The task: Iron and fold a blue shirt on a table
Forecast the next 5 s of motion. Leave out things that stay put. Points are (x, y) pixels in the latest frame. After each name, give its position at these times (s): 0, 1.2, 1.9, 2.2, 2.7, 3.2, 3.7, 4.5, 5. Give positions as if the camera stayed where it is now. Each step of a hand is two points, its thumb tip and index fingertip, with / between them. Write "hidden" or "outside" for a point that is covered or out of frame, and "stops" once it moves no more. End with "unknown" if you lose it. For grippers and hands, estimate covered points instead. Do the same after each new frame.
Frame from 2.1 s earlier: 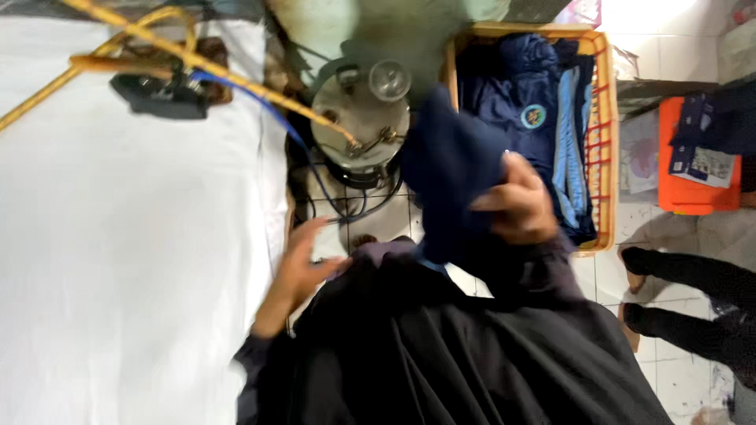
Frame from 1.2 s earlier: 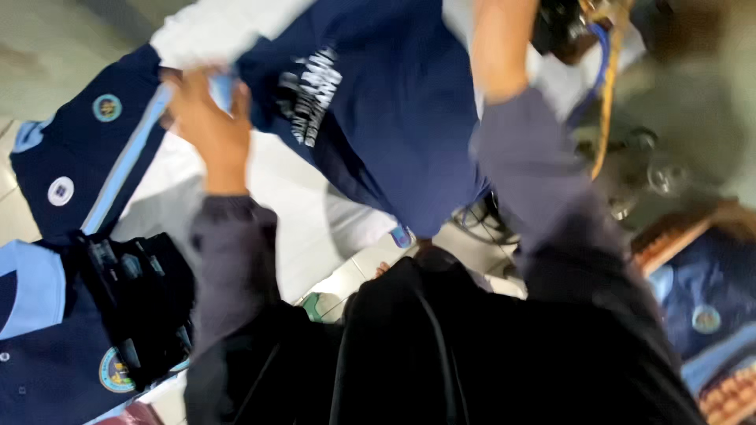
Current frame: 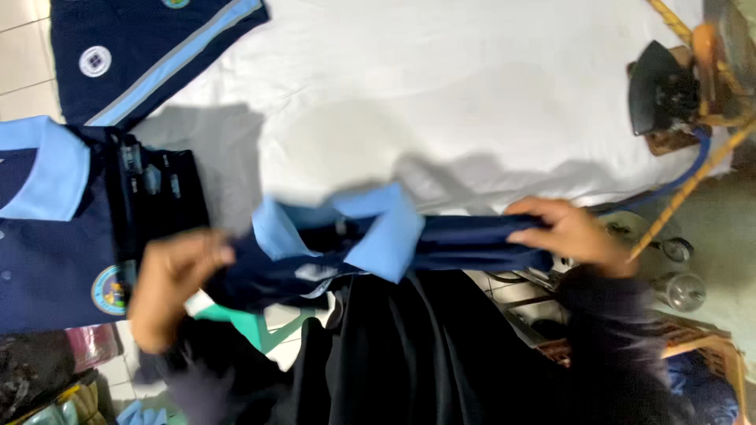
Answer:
navy long-sleeved polo shirt: (354, 254) (403, 152) (405, 163) (411, 168) (406, 156) (393, 157) (398, 148) (397, 151) (407, 156)
left hand: (229, 252)/(235, 243) (342, 188)/(320, 182) (298, 80)/(284, 54) (308, 81)/(303, 77) (263, 58)/(259, 56) (344, 232)/(326, 234) (291, 212)/(282, 214) (357, 260)/(358, 258) (365, 255)/(343, 240)
right hand: (508, 233)/(499, 213) (627, 103)/(632, 105) (497, 40)/(508, 25) (501, 32)/(507, 24) (511, 27)/outside (474, 213)/(484, 207) (536, 190)/(537, 192) (508, 236)/(509, 242) (549, 243)/(558, 220)

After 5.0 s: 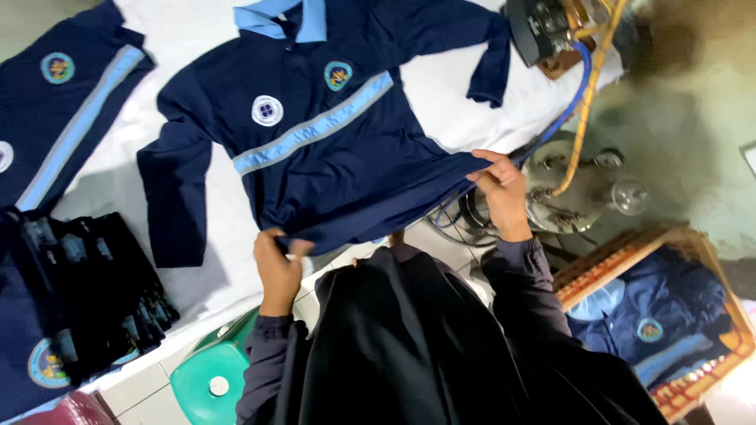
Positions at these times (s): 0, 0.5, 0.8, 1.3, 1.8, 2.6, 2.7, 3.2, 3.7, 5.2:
navy long-sleeved polo shirt: (325, 142) (321, 142) (318, 149) (320, 152) outside (335, 128) (337, 130) (327, 128) (335, 128) (341, 128)
left hand: (309, 244)/(285, 238) (306, 245)/(302, 231) (317, 254)/(293, 243) (198, 307)/(196, 293) outside (293, 305)/(296, 283) (300, 307)/(299, 284) (233, 235)/(232, 239) (216, 107)/(208, 123) (238, 131)/(219, 144)
right hand: (476, 177)/(476, 152) (510, 153)/(507, 141) (516, 136)/(527, 149) (582, 136)/(567, 108) outside (505, 191)/(486, 180) (499, 194)/(482, 184) (484, 98)/(484, 100) outside (406, 26)/(418, 28)

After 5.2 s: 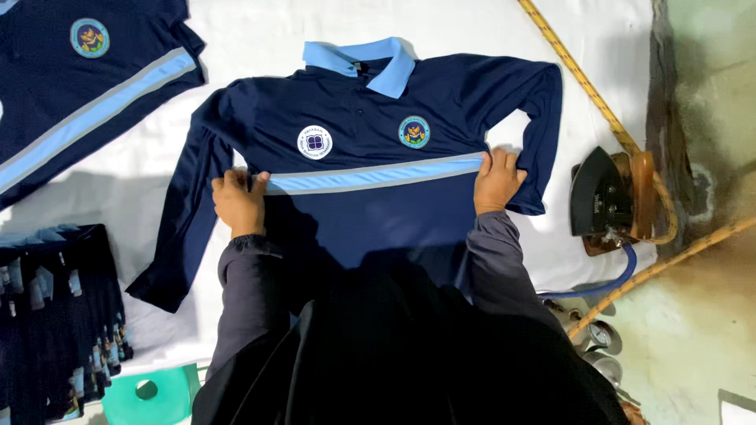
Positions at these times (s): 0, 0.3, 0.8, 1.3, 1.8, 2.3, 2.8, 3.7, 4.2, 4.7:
steam iron with wooden handle: (608, 195) (608, 195) (608, 195) (608, 195) (608, 195) (608, 195) (608, 195) (608, 195) (605, 195) (557, 193)
left hand: (268, 174)/(243, 179) (250, 169)/(244, 176) (242, 161)/(228, 165) (251, 161)/(248, 168) (442, 179)/(457, 168) (452, 110)/(457, 75) (310, 186)/(286, 152) (444, 205)/(441, 166) stops
right hand: (482, 149)/(493, 156) (481, 156)/(480, 154) (444, 179)/(465, 148) (440, 178)/(459, 146) (445, 180)/(460, 146) (442, 179)/(462, 146) (440, 181)/(464, 147) (462, 173)/(482, 146) (616, 201)/(643, 193) (563, 198)/(593, 157)

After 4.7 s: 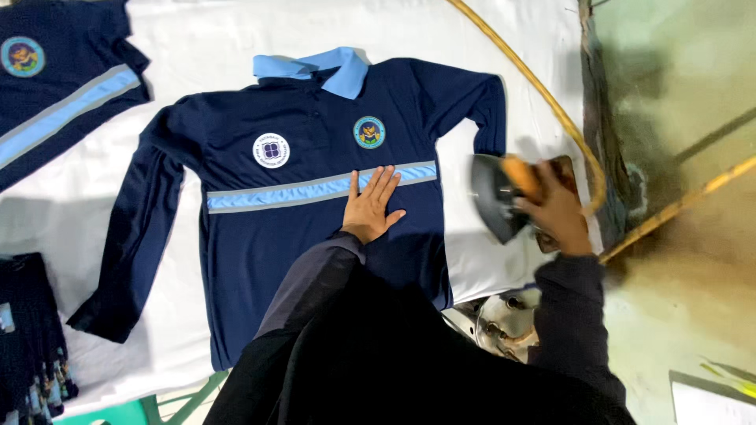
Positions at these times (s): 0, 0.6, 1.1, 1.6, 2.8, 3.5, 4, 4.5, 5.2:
navy long-sleeved polo shirt: (323, 210) (323, 210) (323, 210) (323, 210) (323, 210) (323, 210) (324, 205) (324, 222) (332, 272)
steam iron with wooden handle: (510, 195) (408, 193) (324, 198) (239, 204) (420, 219) (450, 230) (562, 208) stops
left hand: (407, 212)/(399, 174) (223, 202)/(192, 203) (204, 188)/(193, 195) (119, 204)/(123, 201) (210, 250)/(193, 250) (212, 315)/(203, 312) (206, 251)/(195, 252) (210, 308)/(214, 318) (255, 184)/(272, 186)
right hand: (515, 200)/(539, 160) (422, 194)/(413, 177) (331, 197)/(321, 181) (241, 210)/(228, 193) (434, 227)/(437, 218) (456, 244)/(486, 194) (569, 209)/(634, 192) (432, 255)/(441, 257) (303, 171)/(309, 177)

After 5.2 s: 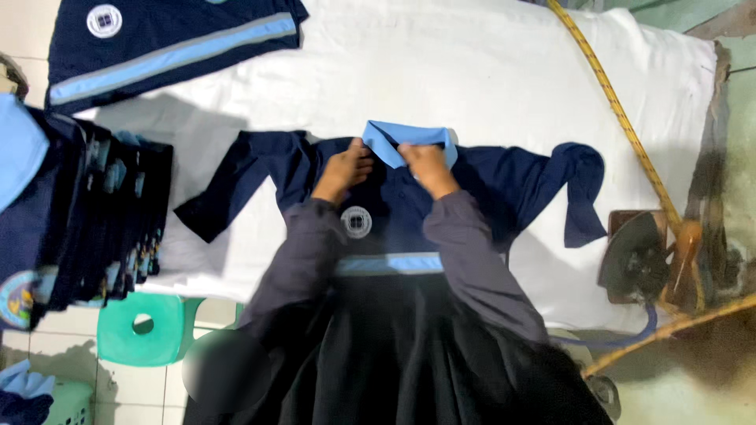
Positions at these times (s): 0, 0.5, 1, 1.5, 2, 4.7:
navy long-sleeved polo shirt: (390, 250) (391, 251) (393, 246) (391, 247) (395, 240) (672, 164)
left hand: (358, 144)/(368, 153) (374, 127)/(358, 124) (365, 145)/(371, 140) (373, 132)/(373, 128) (366, 127)/(367, 122) unknown
right hand: (403, 146)/(404, 153) (389, 164)/(403, 151) (452, 142)/(453, 141) (382, 175)/(385, 169) (460, 132)/(465, 123) outside

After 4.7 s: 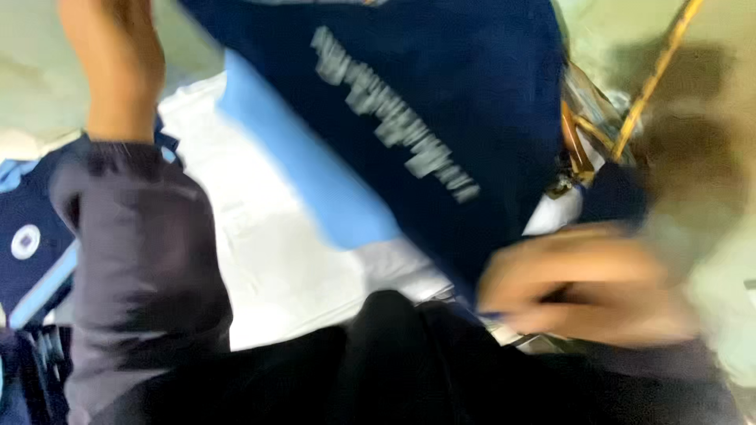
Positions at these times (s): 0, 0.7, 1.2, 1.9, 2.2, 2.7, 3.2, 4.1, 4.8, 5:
navy long-sleeved polo shirt: (437, 106) (342, 191) (325, 192) (344, 200) (341, 195) (326, 193) (327, 186) (312, 190) (340, 191) (332, 185)
right hand: (515, 328)/(503, 316) (280, 303)/(270, 294) (485, 223)/(499, 223) (455, 214)/(458, 186) (453, 213)/(458, 185) (402, 196)/(405, 170) (397, 193)/(399, 169) (401, 195)/(399, 170) (327, 66)/(322, 64) (275, 117)/(271, 105)

